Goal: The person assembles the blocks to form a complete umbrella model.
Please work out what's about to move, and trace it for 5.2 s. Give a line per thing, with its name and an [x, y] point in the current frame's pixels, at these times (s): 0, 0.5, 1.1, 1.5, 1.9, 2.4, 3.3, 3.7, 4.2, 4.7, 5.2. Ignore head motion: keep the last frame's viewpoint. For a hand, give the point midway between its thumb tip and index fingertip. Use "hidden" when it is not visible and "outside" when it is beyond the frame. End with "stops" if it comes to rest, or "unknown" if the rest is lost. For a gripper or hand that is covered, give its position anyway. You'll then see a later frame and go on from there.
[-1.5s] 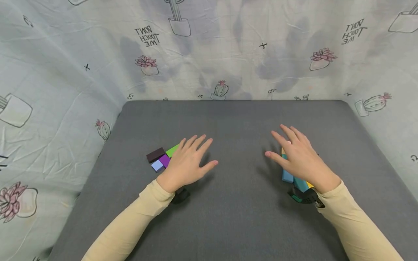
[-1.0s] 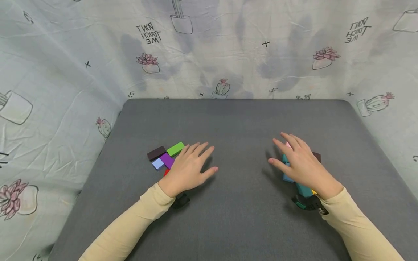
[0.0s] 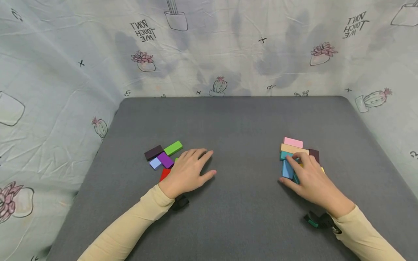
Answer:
light blue rectangular block: [287, 170] [286, 171] [286, 171] [279, 168] [259, 163] [241, 163] [230, 167] [230, 170] stops
left hand: [212, 163] [212, 165] [212, 165] [214, 165] [216, 166] [219, 167] [225, 170] [226, 173] [227, 176] stops
right hand: [281, 169] [283, 173] [284, 172] [277, 169] [257, 164] [238, 163] [226, 168] [226, 171] [226, 175] [227, 175] [230, 175]

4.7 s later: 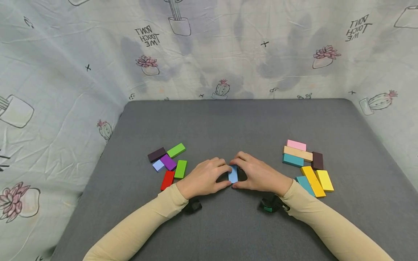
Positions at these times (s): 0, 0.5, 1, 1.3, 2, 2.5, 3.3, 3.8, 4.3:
teal rectangular block: [293, 160] [293, 160] [293, 160] [293, 160] [292, 160] [285, 161] [276, 161] [254, 159] [234, 155]
right hand: [229, 178] [232, 177] [255, 164] [279, 162] [292, 168] [284, 167] [276, 164] [254, 160] [234, 158]

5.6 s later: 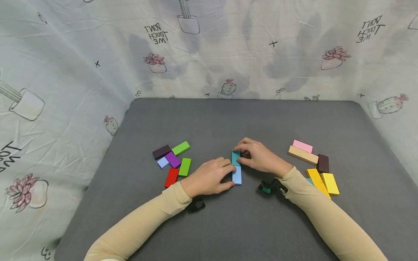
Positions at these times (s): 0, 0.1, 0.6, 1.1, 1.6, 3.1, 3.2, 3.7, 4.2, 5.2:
right hand: [233, 156] [234, 156] [233, 158] [233, 159] [233, 159] [233, 161] [233, 161] [255, 144] [291, 138] [298, 142]

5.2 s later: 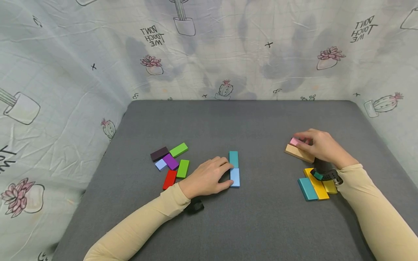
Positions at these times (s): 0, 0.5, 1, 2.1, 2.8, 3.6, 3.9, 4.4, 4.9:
pink rectangular block: [297, 142] [295, 138] [295, 139] [263, 132] [237, 141] [234, 142] stops
right hand: [295, 142] [294, 138] [295, 141] [261, 133] [233, 141] [232, 142] [231, 143] stops

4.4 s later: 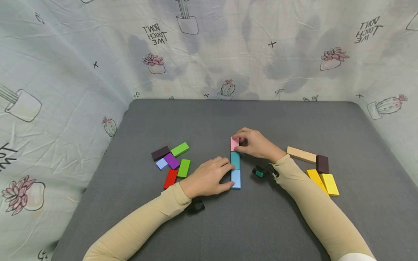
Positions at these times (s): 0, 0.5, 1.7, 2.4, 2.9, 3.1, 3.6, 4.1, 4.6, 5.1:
left hand: [233, 178] [233, 178] [233, 177] [233, 177] [232, 161] stops
right hand: [232, 144] [232, 145] [231, 146] [231, 146] [231, 146] [231, 147] [232, 146] [265, 146] [292, 154] [304, 158]

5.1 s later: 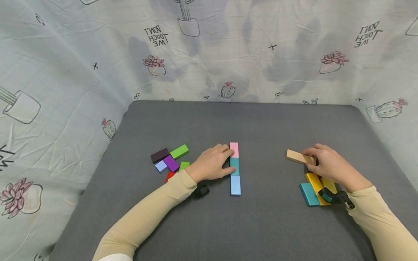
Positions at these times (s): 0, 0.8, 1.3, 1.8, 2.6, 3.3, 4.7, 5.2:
long natural wood block: [301, 158] [269, 136] [241, 131] [225, 135] [222, 137] stops
right hand: [304, 162] [272, 138] [243, 133] [227, 136] [227, 135] [228, 137] [228, 137] [249, 141]

